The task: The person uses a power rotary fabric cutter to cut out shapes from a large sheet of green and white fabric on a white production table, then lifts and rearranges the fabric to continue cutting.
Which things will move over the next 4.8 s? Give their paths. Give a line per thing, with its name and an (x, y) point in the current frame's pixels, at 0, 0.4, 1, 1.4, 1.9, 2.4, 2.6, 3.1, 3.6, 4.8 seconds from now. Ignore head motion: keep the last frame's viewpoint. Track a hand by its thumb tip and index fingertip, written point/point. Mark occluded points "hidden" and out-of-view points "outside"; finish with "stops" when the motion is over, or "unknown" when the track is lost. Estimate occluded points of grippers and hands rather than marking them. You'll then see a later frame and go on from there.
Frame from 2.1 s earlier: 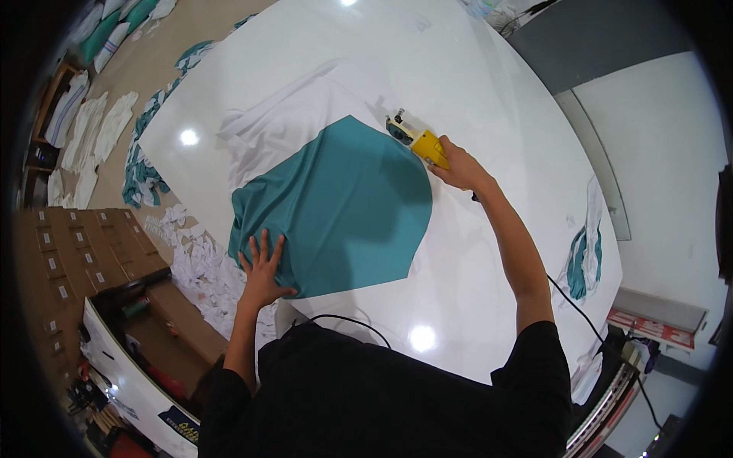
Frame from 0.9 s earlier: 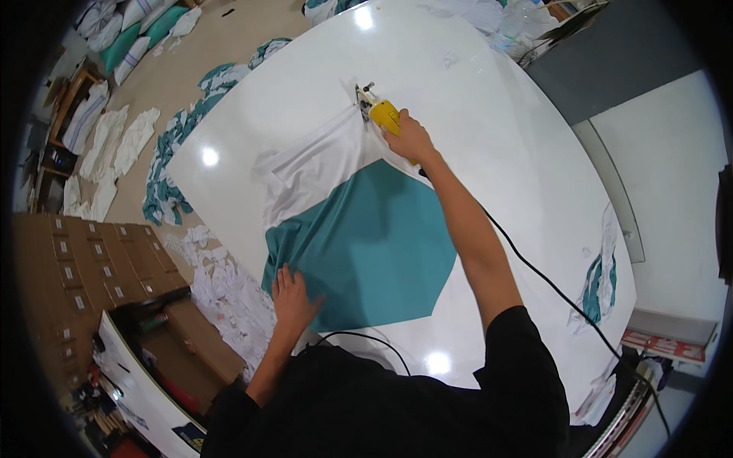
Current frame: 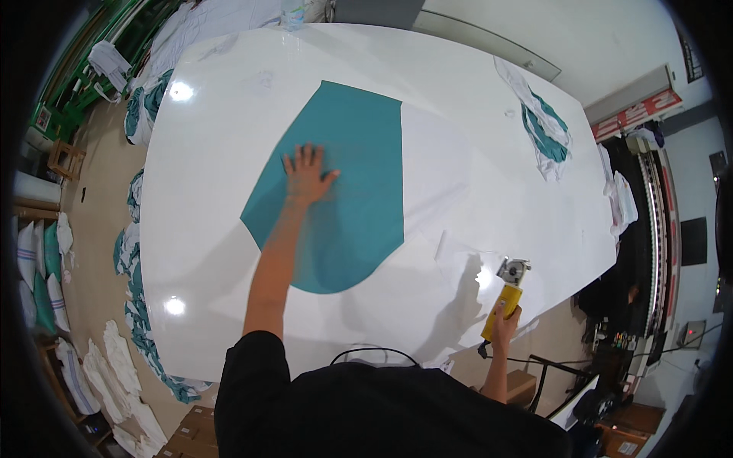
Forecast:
yellow rotary fabric cutter: (507, 295) (463, 290) (431, 316) (440, 328) (413, 341) (407, 344) (406, 346) (398, 333) (398, 325) (385, 238)
teal fabric panel: (334, 187) (305, 186) (289, 184) (303, 207) (308, 227) (304, 231) (301, 238) stops
white fabric offcut: (436, 169) (412, 170) (397, 191) (406, 221) (403, 236) stops
left hand: (341, 172)/(324, 145) (327, 213)/(303, 178) (364, 262)/(365, 229) (400, 309)/(403, 283) (321, 329)/(306, 304) (259, 251)/(240, 231) (265, 267)/(240, 246) (303, 337)/(292, 281) (302, 337)/(293, 281) unknown
right hand: (500, 305)/(509, 303) (457, 306)/(470, 297) (426, 332)/(441, 324) (432, 344)/(448, 339) (409, 360)/(428, 350) (403, 363)/(422, 354) (402, 366)/(419, 357) (395, 353)/(412, 344) (394, 345)/(412, 335) (383, 260)/(404, 249)

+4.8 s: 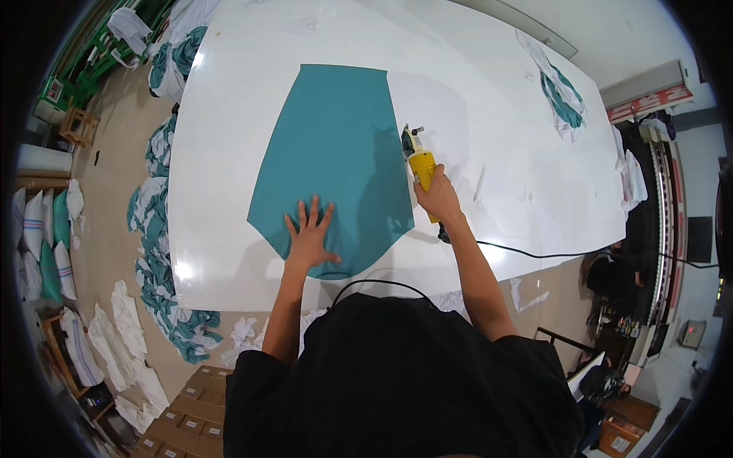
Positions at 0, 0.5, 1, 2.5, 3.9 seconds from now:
yellow rotary fabric cutter: (419, 163) (412, 124) (405, 94) (465, 178) (530, 269)
white fabric offcut: (440, 124) (440, 124) (440, 124) hidden (498, 244)
right hand: (417, 183)/(436, 175) (409, 141)/(428, 135) (402, 110)/(422, 104) (464, 179)/(474, 180) (517, 273)/(519, 276)

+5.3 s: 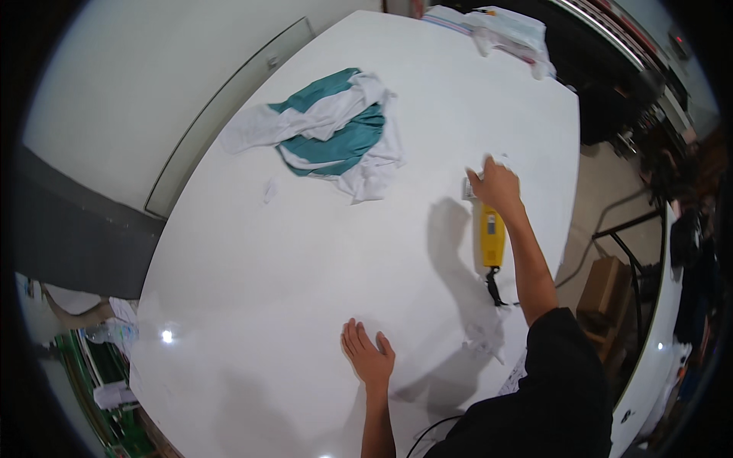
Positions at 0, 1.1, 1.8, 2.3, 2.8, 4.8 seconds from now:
large teal and white fabric sheet: (323, 120) (179, 151) outside outside outside outside
left hand: (379, 335)/(360, 325) (278, 304)/(218, 301) unknown

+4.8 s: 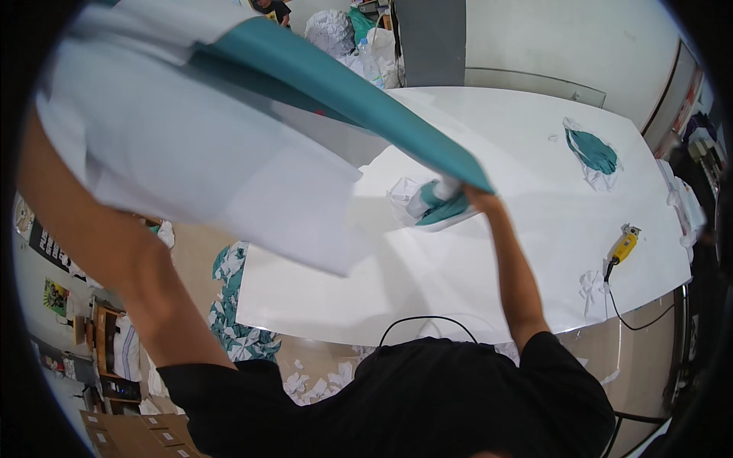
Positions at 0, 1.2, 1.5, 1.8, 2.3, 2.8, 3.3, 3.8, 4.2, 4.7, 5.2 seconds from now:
yellow rotary fabric cutter: (624, 245) (624, 245) (624, 245) (624, 245) (624, 245) (624, 245) (624, 245) (624, 245) (624, 245) (627, 248) (634, 293)
large teal and white fabric sheet: (286, 120) (469, 97) (480, 146) (456, 187) (467, 203) (469, 209) stops
right hand: (464, 171)/(466, 159) (691, 95)/(693, 90) (690, 192)/(685, 185) (627, 221)/(624, 218) (573, 242)/(578, 232) (570, 290)/(580, 286) (476, 383)/(470, 384) (502, 379)/(500, 383) (616, 268)/(613, 273) (625, 247)/(620, 255) (626, 294)/(624, 297)

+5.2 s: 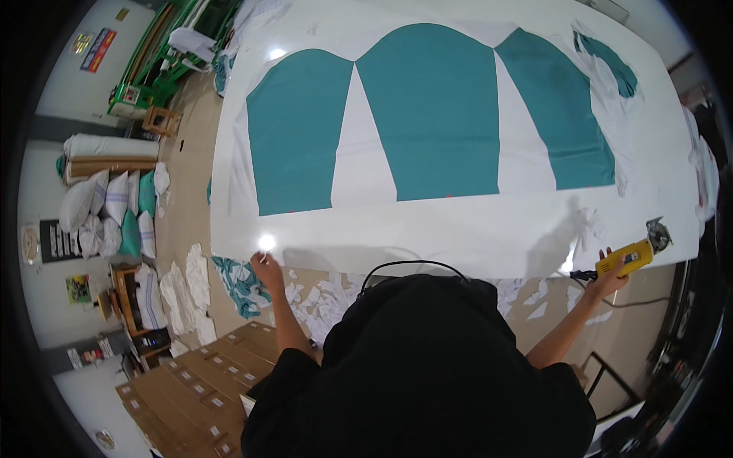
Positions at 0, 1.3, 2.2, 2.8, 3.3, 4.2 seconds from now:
yellow rotary fabric cutter: (632, 254) (274, 235) (263, 211) (266, 162) (288, 121) (320, 68)
left hand: (266, 255)/(259, 254) (274, 218)/(256, 193) unknown
right hand: (622, 252)/(621, 253) (350, 268)/(372, 251) (343, 242)/(364, 231) (349, 186)/(366, 177) (355, 142)/(377, 131) (365, 87)/(388, 75)

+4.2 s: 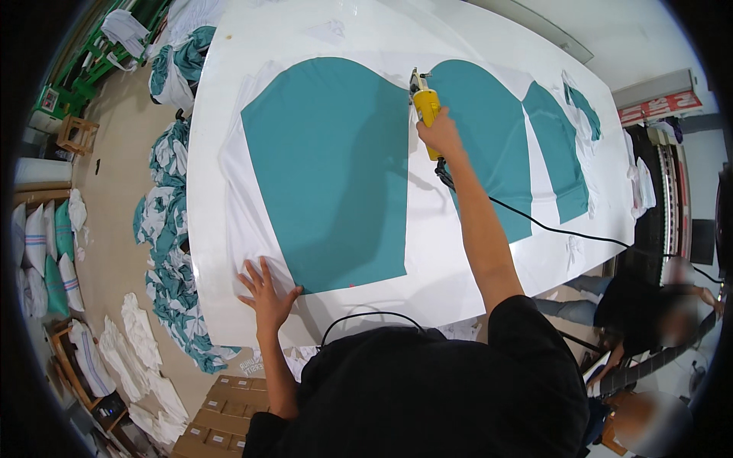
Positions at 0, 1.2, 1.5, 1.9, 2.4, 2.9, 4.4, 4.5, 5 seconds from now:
yellow rotary fabric cutter: (425, 104) (508, 152) (471, 233) (456, 272) (446, 264) (440, 255) (411, 151) (408, 146) (387, 126)
large teal and white fabric sheet: (487, 143) (538, 173) (540, 179) stops
teal fabric panel with white border: (330, 174) (333, 204) stops
left hand: (298, 294)/(260, 258) (350, 275)/(316, 227) (364, 264)/(325, 223) (375, 266)/(340, 224) unknown
right hand: (420, 124)/(442, 114) (509, 173)/(520, 156) (480, 254)/(489, 227) (462, 295)/(474, 270) (449, 286)/(464, 262) (440, 279)/(458, 256) (422, 176)/(431, 153) (421, 170)/(428, 148) (408, 145)/(406, 121)

